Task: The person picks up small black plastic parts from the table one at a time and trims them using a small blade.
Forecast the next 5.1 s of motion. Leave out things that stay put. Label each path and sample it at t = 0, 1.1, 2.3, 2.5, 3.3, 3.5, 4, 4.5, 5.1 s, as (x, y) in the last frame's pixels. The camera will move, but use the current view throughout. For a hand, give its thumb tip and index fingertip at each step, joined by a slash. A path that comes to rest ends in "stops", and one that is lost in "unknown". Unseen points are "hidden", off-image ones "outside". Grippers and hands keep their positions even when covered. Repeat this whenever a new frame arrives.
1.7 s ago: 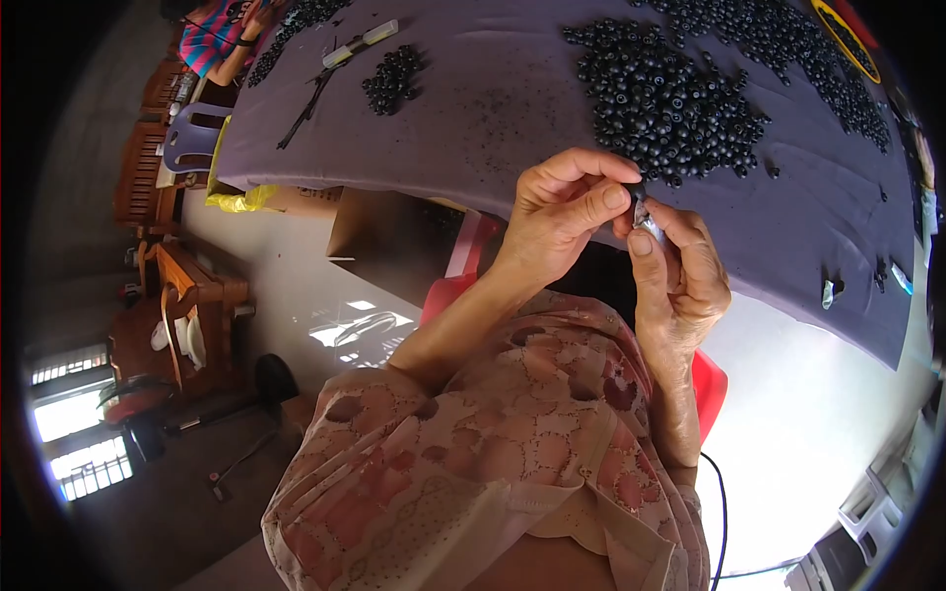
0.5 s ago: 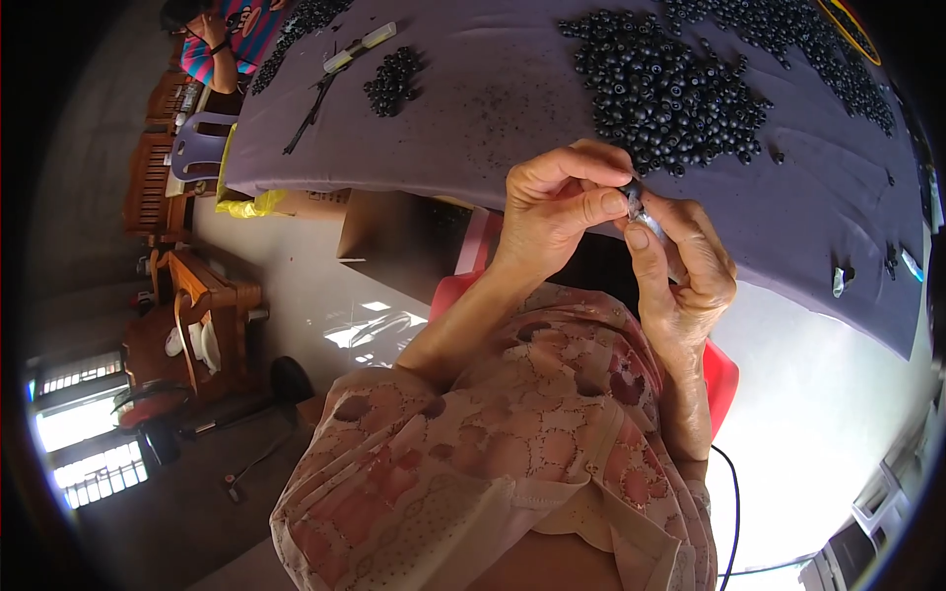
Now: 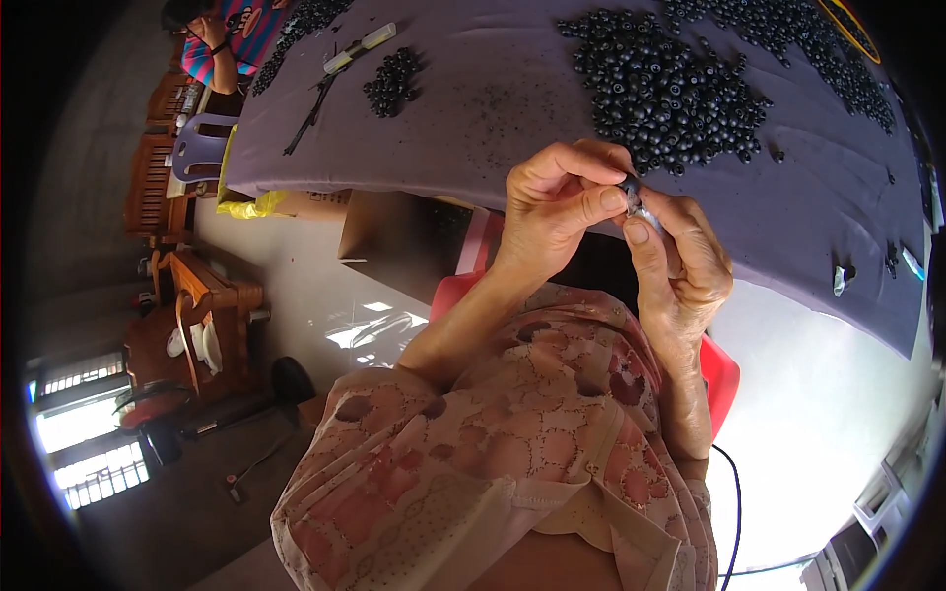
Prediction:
small blade with white-wrapped blue handle: (650, 222) (652, 217) (644, 204) (641, 199) (666, 185) (661, 182) (664, 212) (657, 218) (657, 217)
small black plastic part: (630, 186) (628, 180) (619, 173) (616, 166) (633, 181) (631, 184) (625, 173) (635, 184) (633, 182)
left hand: (619, 204)/(615, 179) (620, 200)/(614, 176) (611, 187)/(600, 170) (608, 182)/(595, 164) (618, 187)/(614, 165) (622, 199)/(620, 173) (608, 183)/(613, 160) (622, 195)/(620, 169) (622, 192)/(616, 170)
right hand: (635, 223)/(639, 191) (640, 218)/(641, 189) (630, 204)/(632, 181) (632, 196)/(632, 175) (660, 182)/(658, 156) (641, 185)/(646, 164) (657, 215)/(666, 183) (644, 217)/(652, 192) unknown

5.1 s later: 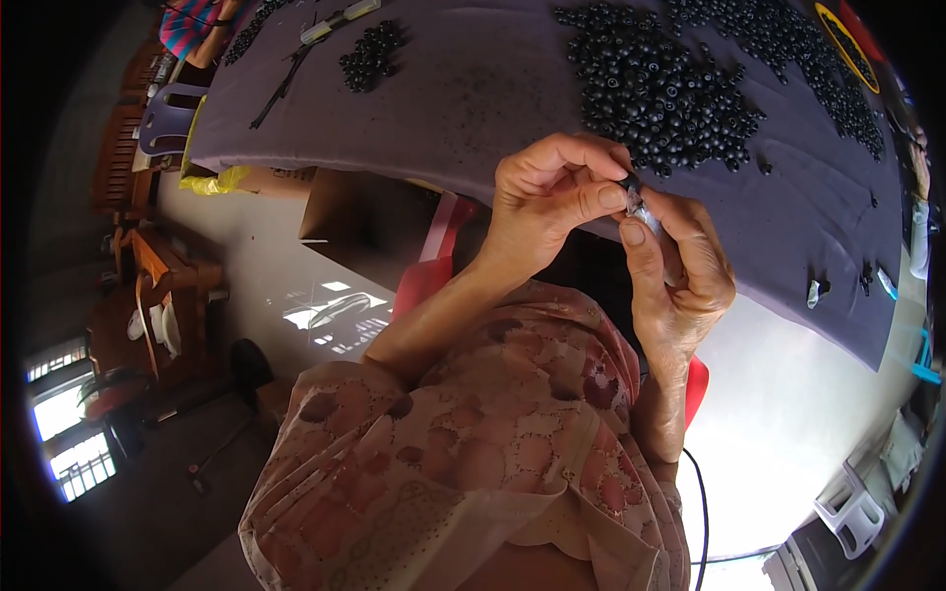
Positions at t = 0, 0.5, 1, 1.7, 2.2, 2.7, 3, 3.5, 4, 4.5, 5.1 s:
small blade with white-wrapped blue handle: (650, 223) (649, 222) (648, 217) (639, 208) (653, 182) (653, 220) (637, 212) (639, 230) (652, 227) stops
small black plastic part: (630, 185) (629, 184) (627, 179) (617, 172) (622, 170) (615, 178) (601, 167) (459, 74) hidden hidden hidden
small black plastic part: hidden hidden hidden hidden hidden hidden hidden hidden hidden (574, 28) (630, 89)
left hand: (616, 193)/(613, 170) (617, 195)/(613, 173) (617, 190)/(612, 169) (611, 188)/(603, 169) (602, 180)/(607, 158) (595, 182)/(603, 157) (592, 173)/(597, 152) (462, 79)/(458, 68) (449, 49)/(457, 35) (567, 36)/(574, 26) (620, 102)/(632, 77)

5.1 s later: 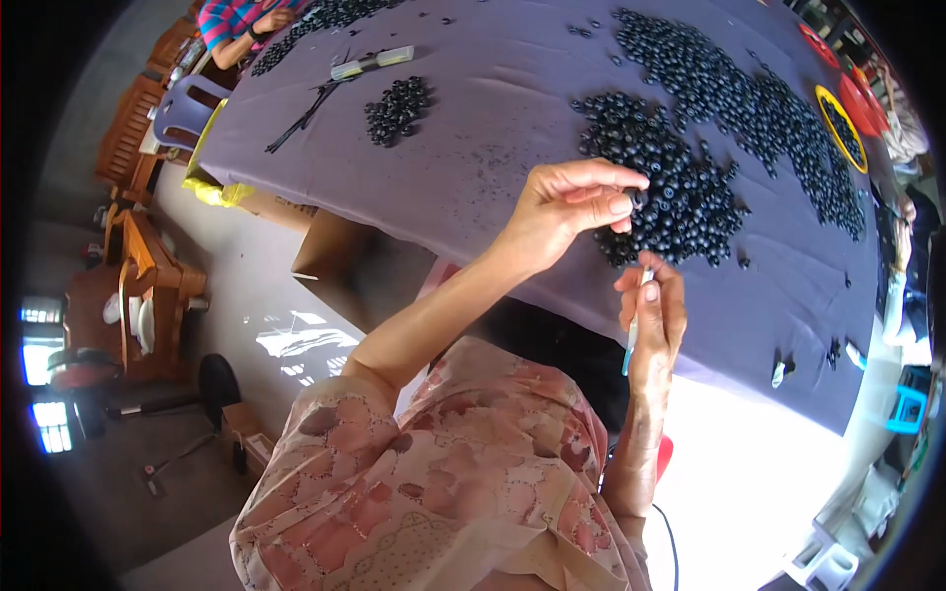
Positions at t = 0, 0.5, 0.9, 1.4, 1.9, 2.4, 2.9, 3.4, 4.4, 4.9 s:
small blade with white-wrapped blue handle: (636, 318) (682, 342) (658, 336) (656, 336) (637, 317) (637, 320) (638, 313) (625, 306) (632, 336) (638, 339)
small black plastic part: (636, 195) (682, 284) (659, 279) (630, 265) (621, 279) (625, 287) (624, 287) (617, 284) (619, 272) (625, 276)
left hand: (625, 207)/(639, 184) (672, 292)/(689, 259) (653, 290)/(668, 267) (621, 276)/(640, 253) (607, 290)/(620, 262) (611, 296)/(626, 272) (612, 295)/(617, 273) (606, 292)/(608, 276) (607, 279)/(607, 265) (612, 279)/(614, 267)
right hand: (649, 280)/(645, 258) (695, 298)/(689, 283) (679, 292)/(675, 279) (671, 315)/(665, 273) (627, 319)/(636, 295) (624, 322)/(639, 297) (629, 316)/(632, 297) (621, 313)/(624, 294) (648, 292)/(635, 282) (635, 288)/(635, 284)

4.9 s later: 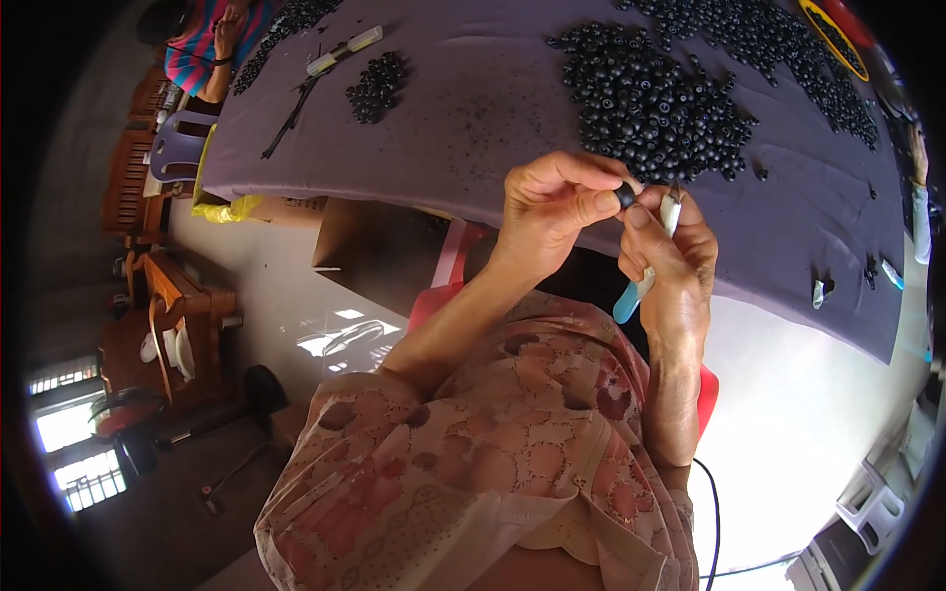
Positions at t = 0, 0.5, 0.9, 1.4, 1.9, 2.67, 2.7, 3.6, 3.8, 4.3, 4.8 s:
small blade with white-wrapped blue handle: (653, 263) (646, 266) (651, 257) (647, 258) (644, 235) (636, 229) (636, 230) (634, 229) (634, 227) (634, 225) (633, 214)
small black plastic part: (625, 195) (434, 99) hidden hidden hidden hidden hidden hidden hidden hidden hidden
small black plastic part: hidden hidden hidden (562, 76) (605, 164) (612, 189) (612, 189) stops
left hand: (611, 201)/(610, 186) (431, 107)/(433, 98) (448, 78)/(453, 70) (557, 85)/(562, 73) (602, 177)/(610, 149) (600, 202)/(605, 167) (600, 204)/(604, 169) (601, 208)/(601, 180) (602, 209)/(598, 180) (602, 209)/(596, 182) (600, 207)/(592, 185)
right hand: (639, 208)/(638, 204) (631, 211)/(632, 206) (641, 204)/(640, 202) (632, 208)/(632, 208) (624, 185)/(625, 175) (628, 237)/(633, 205) (627, 238)/(633, 206) (622, 235)/(627, 209) (622, 231)/(628, 209) (619, 229)/(625, 207) (633, 222)/(629, 201)

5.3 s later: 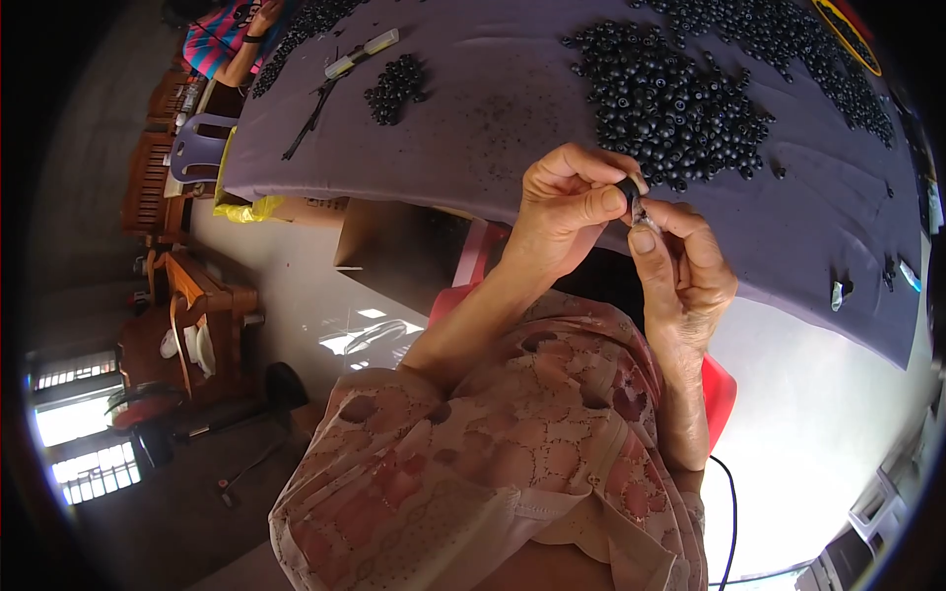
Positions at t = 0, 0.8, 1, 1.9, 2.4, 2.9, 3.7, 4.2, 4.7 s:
small blade with white-wrapped blue handle: (649, 223) (648, 224) (650, 221) (636, 209) (641, 202) (648, 233) (621, 233) (654, 251) (657, 253)
small black plastic part: (628, 191) (626, 190) (629, 189) (622, 185) (626, 185) (614, 177) (590, 178) hidden hidden
left hand: (618, 202)/(609, 179) (614, 201)/(612, 175) (618, 200)/(613, 176) (614, 195)/(606, 177) (615, 195)/(607, 176) (605, 191)/(597, 173) (577, 183)/(573, 170) (426, 88)/(433, 77) (583, 78)/(588, 65)
right hand: (640, 231)/(641, 209) (637, 233)/(639, 209) (639, 228)/(641, 204) (632, 216)/(631, 198) (643, 207)/(640, 192) (627, 171)/(634, 183) (600, 188)/(598, 173) (642, 209)/(639, 197) (645, 208)/(645, 198)

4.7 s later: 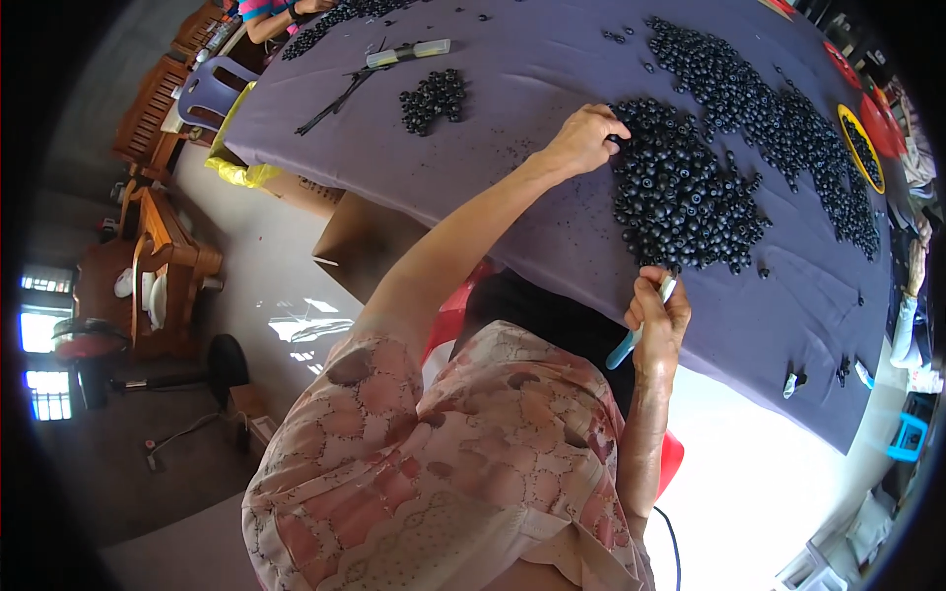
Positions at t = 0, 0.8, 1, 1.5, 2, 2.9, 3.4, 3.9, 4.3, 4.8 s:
small blade with white-wrapped blue handle: (643, 324) (695, 302) (680, 305) (680, 309) (677, 313) (673, 307) (670, 298) (668, 289) (672, 282) (675, 329)
small black plastic part: (616, 140) (674, 257) (672, 260) (677, 269) (677, 279) (671, 276) (667, 266) stops
left hand: (616, 145)/(624, 135) (657, 250)/(672, 239) (658, 254)/(672, 240) (663, 264)/(677, 250) (661, 273)/(674, 259) (657, 275)/(666, 261) (652, 270)/(657, 254) stops
right hand: (643, 282)/(645, 273) (694, 303)/(694, 284) (680, 309)/(678, 295) (669, 313)/(684, 295) (665, 313)/(679, 296) (663, 306)/(673, 291) (660, 300)/(667, 286) (658, 293)/(664, 280) (664, 289)/(667, 279) (690, 276)/(686, 277)

